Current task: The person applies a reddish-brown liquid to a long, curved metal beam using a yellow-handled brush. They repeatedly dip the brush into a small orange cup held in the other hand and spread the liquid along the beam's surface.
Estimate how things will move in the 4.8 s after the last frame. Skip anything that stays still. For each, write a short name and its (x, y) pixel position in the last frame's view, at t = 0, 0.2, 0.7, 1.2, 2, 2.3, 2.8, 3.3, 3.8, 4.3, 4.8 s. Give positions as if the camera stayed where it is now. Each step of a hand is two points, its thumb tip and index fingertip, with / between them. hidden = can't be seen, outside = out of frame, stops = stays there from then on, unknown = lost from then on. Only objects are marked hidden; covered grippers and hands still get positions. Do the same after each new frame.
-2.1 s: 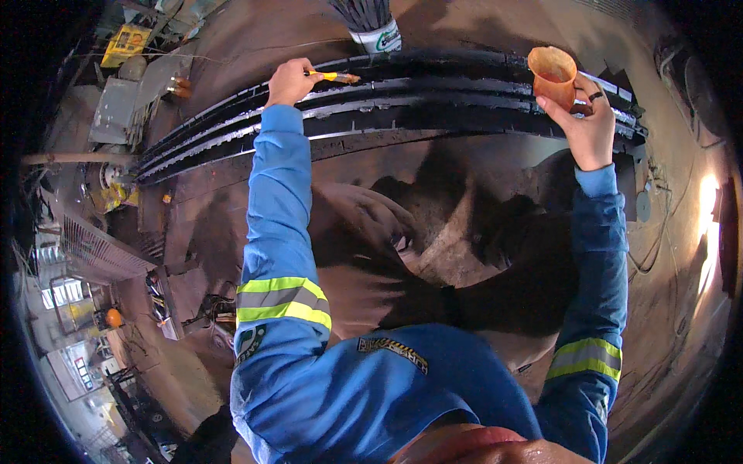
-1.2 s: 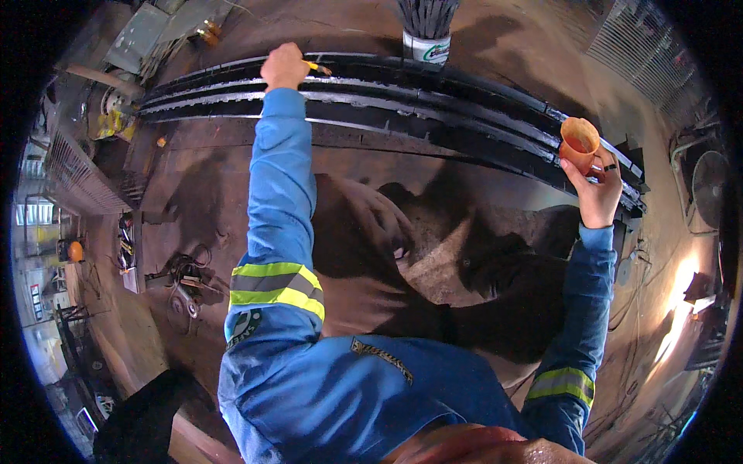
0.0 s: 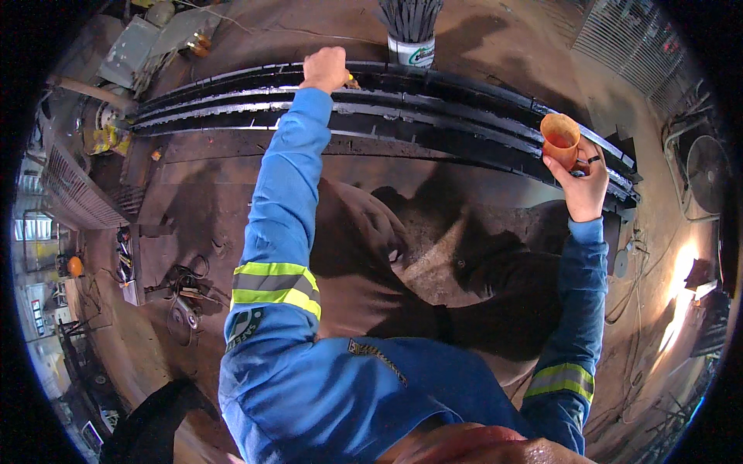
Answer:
yellow-handled paintbrush: (347, 78) (351, 68) (379, 71) (390, 65) (356, 70) (393, 72) (383, 54) (422, 66) (460, 81) (418, 75) (377, 14)
small orange plastic cup: (560, 140) (565, 143) (565, 145) (572, 150) (572, 153) (567, 153) (568, 153) (576, 155) (560, 146) (562, 149) (556, 132)
left hand: (343, 68)/(337, 61) (348, 62)/(337, 56) (382, 64)/(371, 56) (378, 57)/(363, 58) (347, 60)/(334, 70) (377, 61)/(363, 71) (373, 50)/(360, 61) (403, 57)/(389, 67) (457, 71)/(443, 63) (416, 67)/(402, 59) (354, 36)/(359, 33)
right hand: (549, 158)/(570, 134) (552, 159)/(575, 136) (555, 163)/(577, 140) (561, 167)/(584, 145) (563, 169)/(586, 148) (558, 168)/(581, 146) (559, 171)/(582, 149) (562, 170)/(586, 148) (553, 166)/(576, 141) (554, 168)/(576, 144) (546, 150)/(564, 124)

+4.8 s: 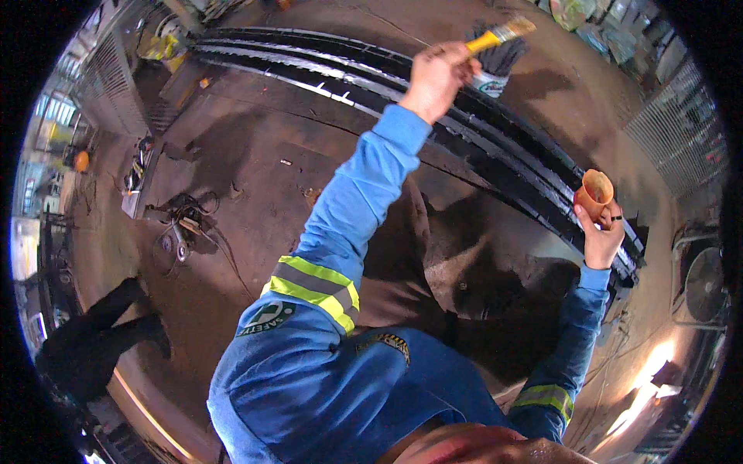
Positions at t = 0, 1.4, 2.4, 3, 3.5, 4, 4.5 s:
yellow-handled paintbrush: (490, 38) (396, 65) (310, 104) (436, 197) (412, 170) (244, 164) (216, 201)
small orange plastic cup: (593, 195) (644, 258) (559, 374) (508, 254) (459, 211) (307, 141) (265, 174)
left hand: (464, 47)/(467, 47) (413, 90)/(404, 92) (337, 116)/(343, 119) (473, 284)/(489, 236) (468, 243)/(466, 189) (325, 148)/(302, 129) (282, 178)/(245, 168)
right hand: (580, 207)/(601, 190) (634, 259)/(649, 255) (547, 368)/(562, 374) (486, 275)/(528, 255) (457, 247)/(493, 206) (424, 194)/(431, 173) (434, 208)/(440, 176)

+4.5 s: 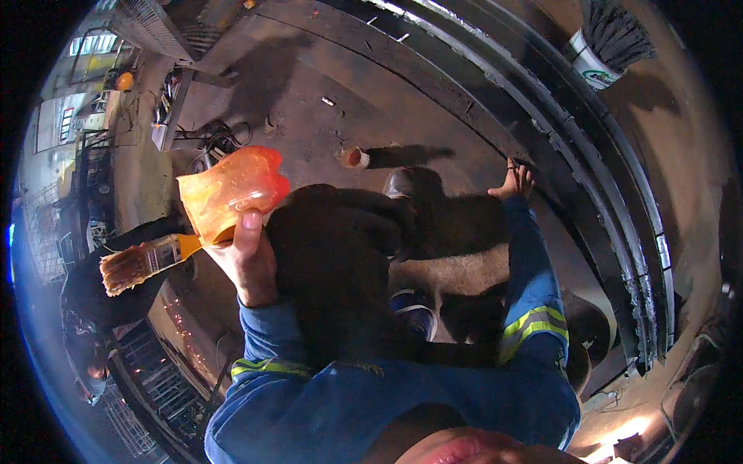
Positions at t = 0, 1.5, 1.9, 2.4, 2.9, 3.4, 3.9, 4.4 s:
yellow-handled paintbrush: (168, 252) (162, 264) (165, 258) (161, 236) (157, 214) (155, 191) (161, 164) (127, 135)
small orange plastic cup: (233, 194) (219, 216) (219, 211) (220, 185) (188, 164) (198, 145) (220, 124) (190, 104)
long flat metal strip: (478, 160) (427, 138) (422, 132) (440, 135) (496, 195) (462, 167) (489, 183) (494, 178)
left hand: (247, 213)/(216, 175) (223, 232)/(196, 201) (225, 229)/(200, 194) (220, 195)/(201, 156) (213, 158)/(208, 135) (211, 139)/(219, 125) (242, 121)/(242, 110) (198, 117)/(181, 111)
right hand: (492, 191)/(510, 157) (452, 145)/(451, 124) (444, 135)/(444, 115) (369, 77)/(378, 65) (529, 223)/(534, 202) (490, 342)/(515, 342) (575, 347)/(579, 344) (595, 283)/(608, 288)

